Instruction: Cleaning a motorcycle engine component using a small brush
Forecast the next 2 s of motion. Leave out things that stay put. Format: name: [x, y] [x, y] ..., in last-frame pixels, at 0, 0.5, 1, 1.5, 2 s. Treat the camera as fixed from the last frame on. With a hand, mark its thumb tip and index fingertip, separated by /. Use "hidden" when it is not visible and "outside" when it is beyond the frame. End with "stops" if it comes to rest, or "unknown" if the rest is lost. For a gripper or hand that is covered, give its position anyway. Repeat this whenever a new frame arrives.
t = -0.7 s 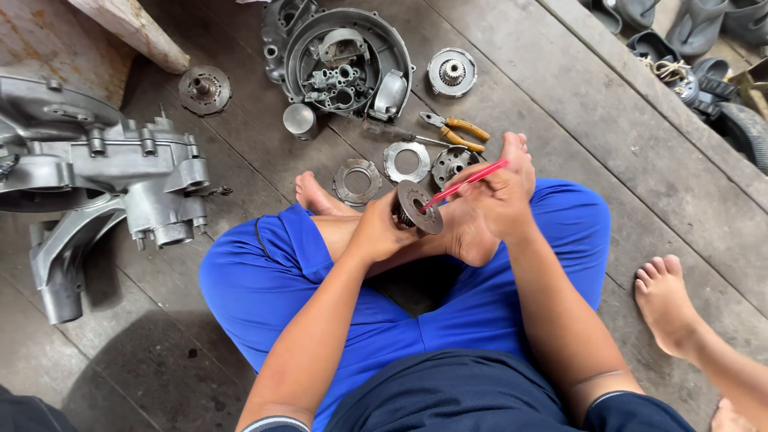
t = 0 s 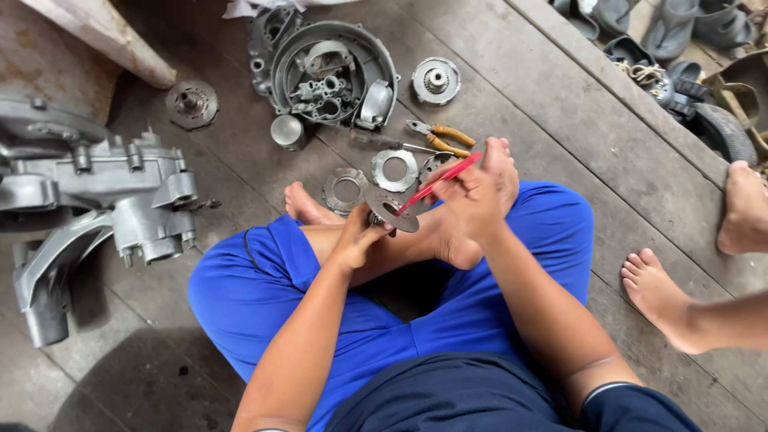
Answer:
round metal clutch hub: [391, 210] [397, 224] [399, 220] [400, 215] [394, 212]
left hand: [398, 229]/[398, 218] [407, 243]/[400, 224] [409, 241]/[402, 218] [418, 242]/[397, 203] [407, 230]/[394, 200]

